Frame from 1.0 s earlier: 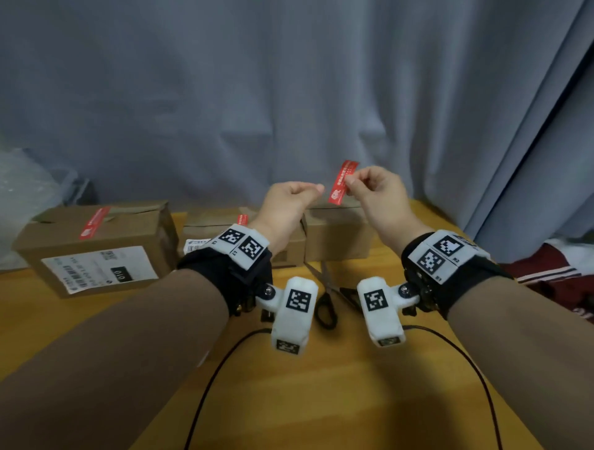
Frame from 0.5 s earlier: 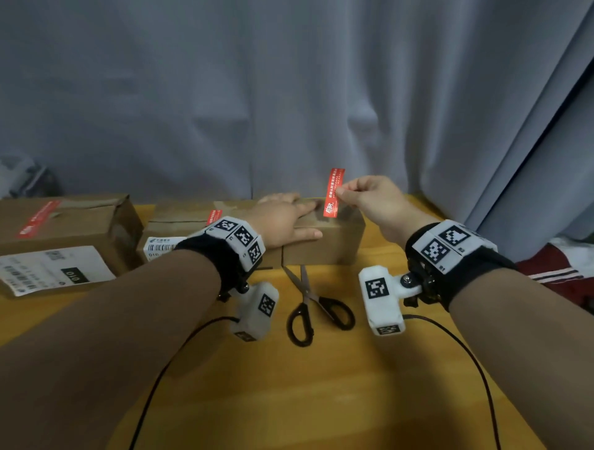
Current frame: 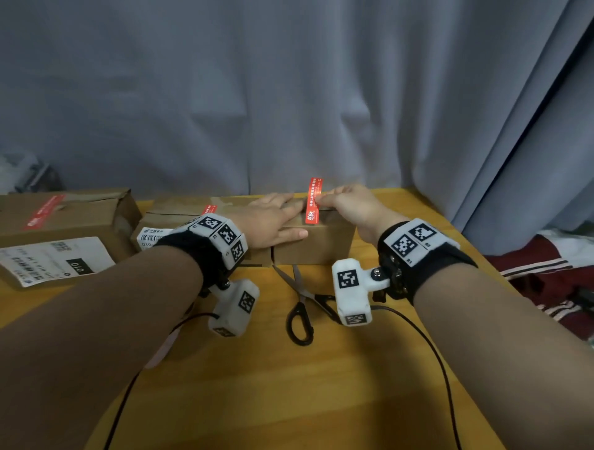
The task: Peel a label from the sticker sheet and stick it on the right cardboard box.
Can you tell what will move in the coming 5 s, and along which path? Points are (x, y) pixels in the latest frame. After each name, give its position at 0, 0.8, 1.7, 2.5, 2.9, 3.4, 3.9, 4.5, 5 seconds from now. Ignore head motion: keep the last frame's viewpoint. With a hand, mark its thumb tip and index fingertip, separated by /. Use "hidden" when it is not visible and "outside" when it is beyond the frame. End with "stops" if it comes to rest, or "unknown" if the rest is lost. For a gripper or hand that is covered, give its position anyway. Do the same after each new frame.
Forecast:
red sticker label: (314, 200) (309, 205) (308, 206) (308, 211) stops
left hand: (305, 232)/(306, 198) (306, 233)/(305, 194) (305, 232)/(303, 194) (306, 232)/(303, 196) (307, 233)/(299, 194) (307, 233)/(299, 194) (305, 232)/(300, 193) (308, 230)/(303, 195) (297, 219)/(292, 218)
right hand: (313, 197)/(313, 201) (306, 202)/(313, 209) (298, 220)/(312, 212) (301, 200)/(319, 200) (308, 186)/(309, 192) (309, 236)/(303, 215) (299, 252)/(303, 192) (313, 235)/(305, 205) (315, 222)/(302, 209)

